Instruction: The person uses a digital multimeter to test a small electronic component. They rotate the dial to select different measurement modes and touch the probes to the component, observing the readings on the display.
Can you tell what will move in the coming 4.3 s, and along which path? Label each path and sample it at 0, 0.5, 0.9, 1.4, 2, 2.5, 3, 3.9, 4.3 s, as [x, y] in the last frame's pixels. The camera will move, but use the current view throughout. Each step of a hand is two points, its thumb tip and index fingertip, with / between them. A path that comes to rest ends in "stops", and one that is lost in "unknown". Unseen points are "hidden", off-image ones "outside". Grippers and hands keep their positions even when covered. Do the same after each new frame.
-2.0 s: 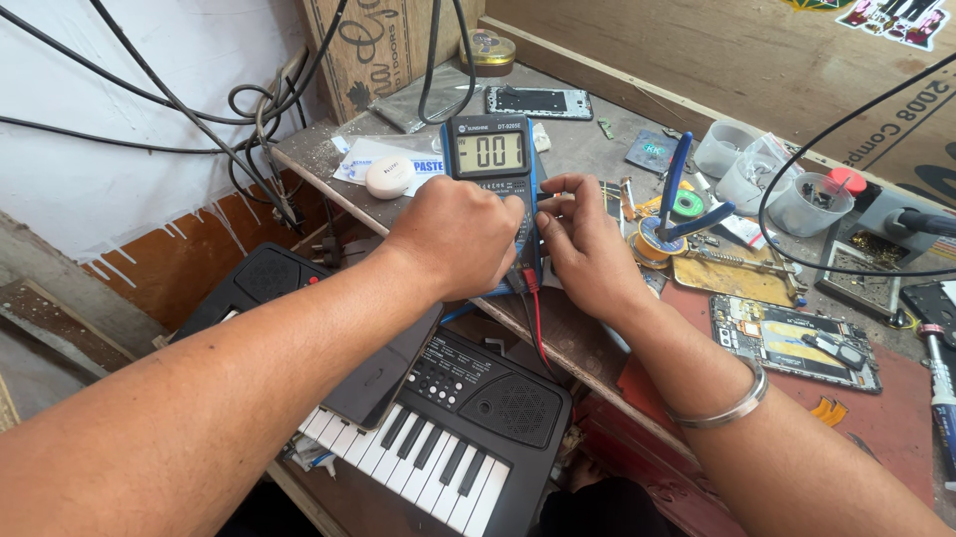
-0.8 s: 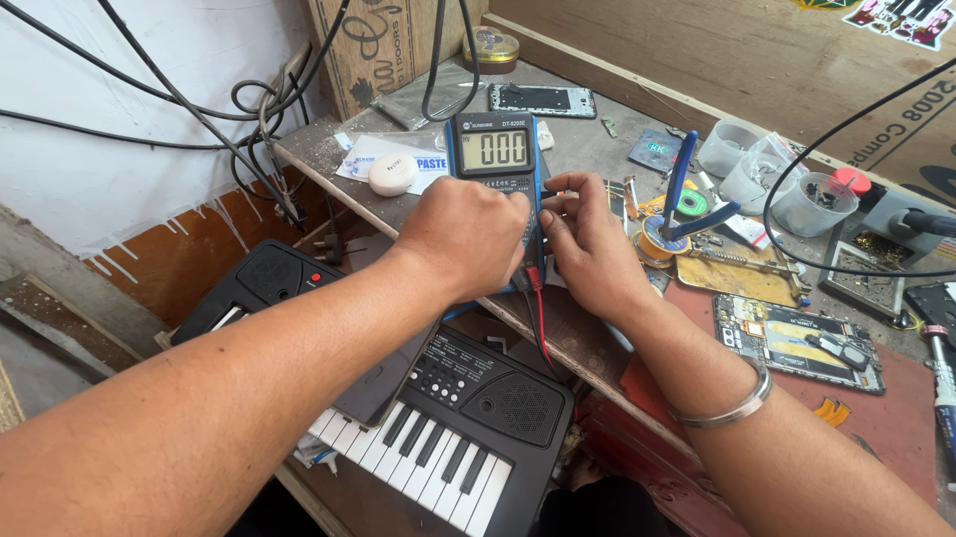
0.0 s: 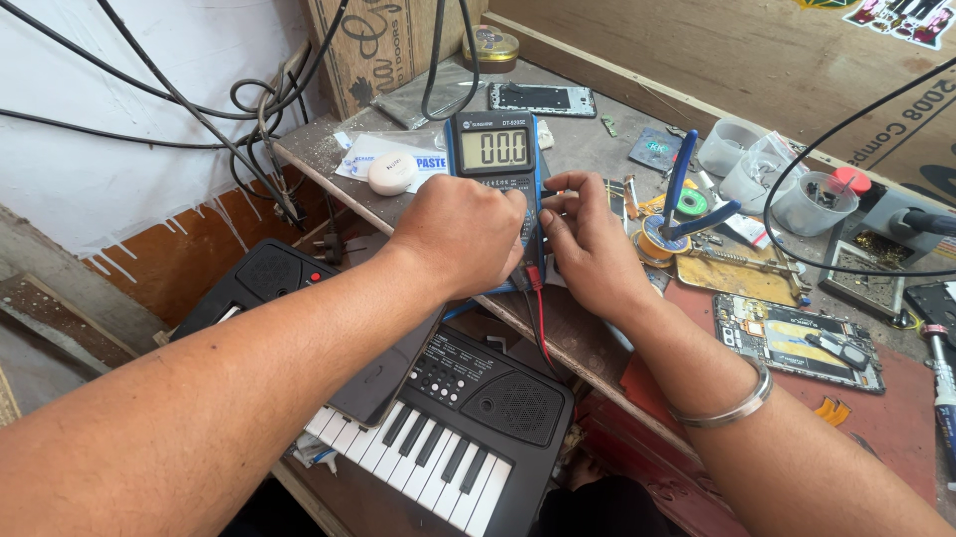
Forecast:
left hand: [514, 241]/[493, 224] [503, 233]/[479, 231] [493, 239]/[488, 230] [494, 241]/[490, 227] [509, 239]/[491, 241] [503, 241]/[488, 234] [505, 241]/[486, 232] [507, 166]/[484, 176] [437, 101]/[416, 110]

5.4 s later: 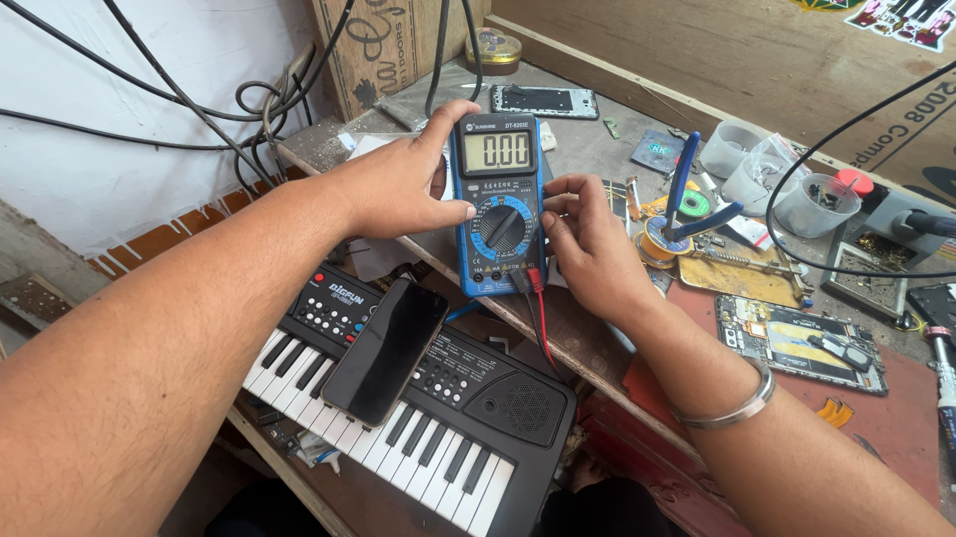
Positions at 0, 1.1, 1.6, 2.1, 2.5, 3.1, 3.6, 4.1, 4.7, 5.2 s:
left hand: [464, 218]/[471, 101] [496, 244]/[487, 250] [501, 239]/[492, 246] [496, 245]/[487, 251] [494, 245]/[487, 251] [493, 246]/[484, 251] [449, 76]/[438, 92] [448, 137]/[471, 114] [464, 120]/[455, 110] [495, 244]/[485, 249]

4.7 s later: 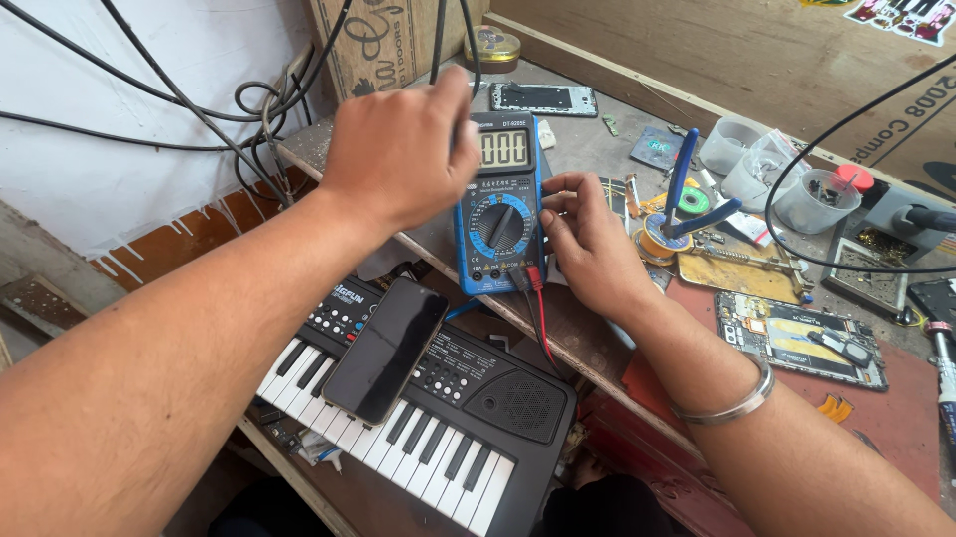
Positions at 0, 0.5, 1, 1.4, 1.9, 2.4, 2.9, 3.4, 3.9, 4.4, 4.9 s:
left hand: [463, 119]/[453, 109] [494, 242]/[485, 247] [497, 237]/[490, 243] [512, 233]/[483, 237] [463, 274]/[422, 230] [453, 236]/[434, 124] [459, 237]/[453, 162] [458, 237]/[443, 163] [462, 237]/[450, 164] [457, 234]/[438, 161] [457, 234]/[440, 172]
right hand: [545, 215]/[549, 188] [545, 217]/[550, 189] [545, 220]/[549, 191] [544, 218]/[549, 189] [544, 219]/[549, 190] [545, 219]/[550, 192] [514, 224]/[530, 221] [488, 229]/[521, 232] [492, 233]/[518, 227] [493, 232]/[516, 224] [505, 240]/[520, 226]

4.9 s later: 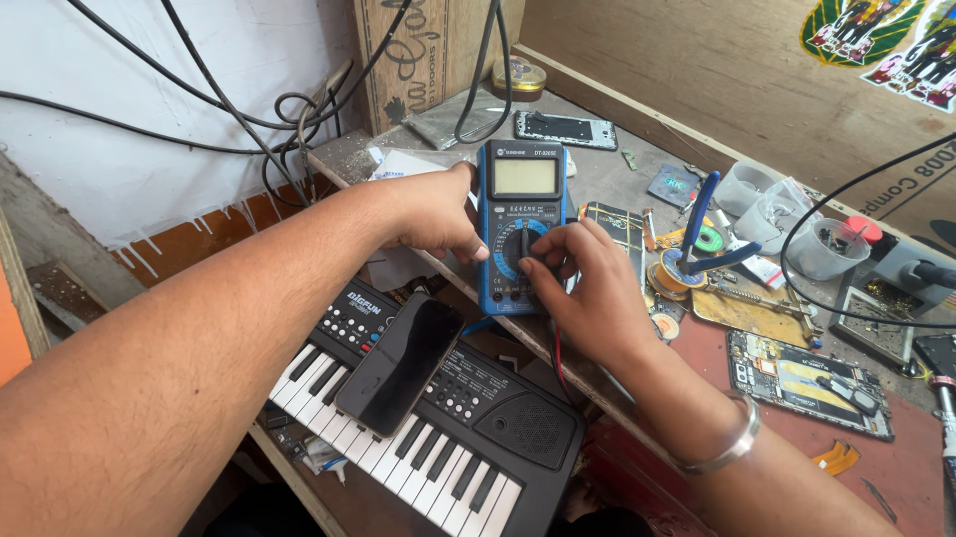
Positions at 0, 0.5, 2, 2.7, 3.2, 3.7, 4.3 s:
left hand: [479, 256]/[465, 193] [478, 257]/[456, 176] [478, 256]/[459, 186] [478, 255]/[461, 188] [475, 259]/[458, 192] [476, 257]/[459, 190] [482, 257]/[466, 195]
right hand: [527, 265]/[543, 253] [544, 253]/[555, 250] [549, 254]/[556, 246] [552, 250]/[551, 225] [540, 264]/[538, 233] [540, 262]/[533, 219] [522, 281]/[513, 247]

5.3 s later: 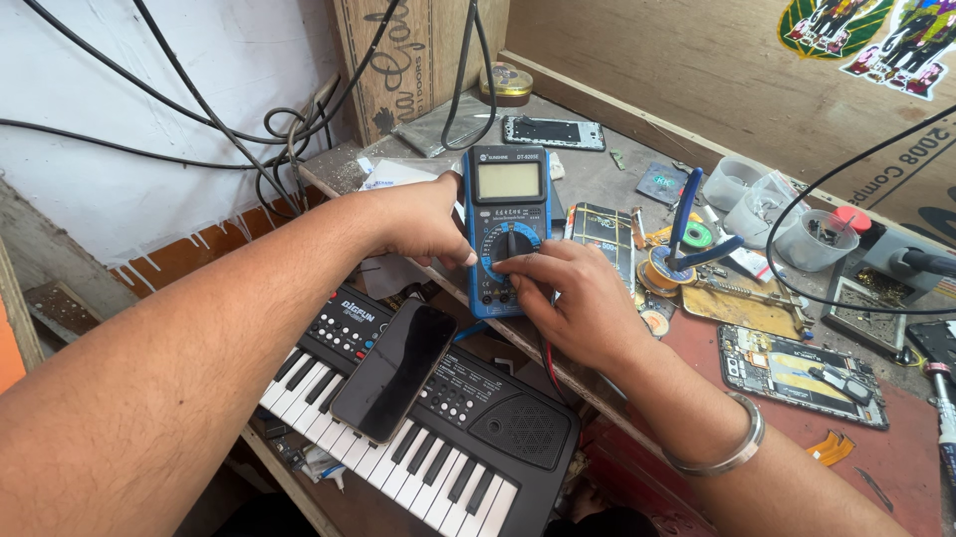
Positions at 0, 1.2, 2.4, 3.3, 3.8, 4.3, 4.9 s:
right hand: [519, 282]/[503, 269] [529, 279]/[511, 267] [501, 302]/[544, 196] [494, 302]/[532, 187] [501, 340]/[509, 210] [509, 320]/[523, 200] [533, 250]/[571, 183]

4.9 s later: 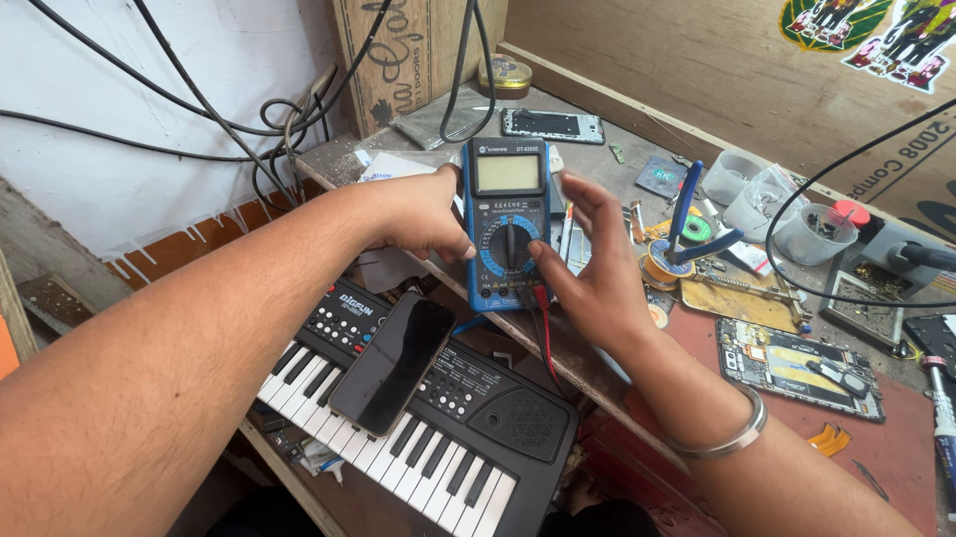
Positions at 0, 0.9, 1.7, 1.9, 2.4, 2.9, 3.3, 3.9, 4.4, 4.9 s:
left hand: [466, 255]/[447, 190] [468, 255]/[449, 185] [466, 255]/[446, 183] [467, 255]/[447, 183] [464, 254]/[446, 186] [465, 253]/[447, 187] [466, 254]/[446, 181] [465, 254]/[447, 188] [462, 257]/[448, 202] [424, 315]/[414, 254]
right hand: [531, 244]/[569, 177] [533, 254]/[557, 189] [533, 254]/[554, 192] [532, 253]/[553, 192] [532, 253]/[551, 192] [531, 252]/[550, 191] [532, 252]/[549, 193] [532, 257]/[550, 193] [533, 258]/[554, 195] [543, 240]/[569, 188]

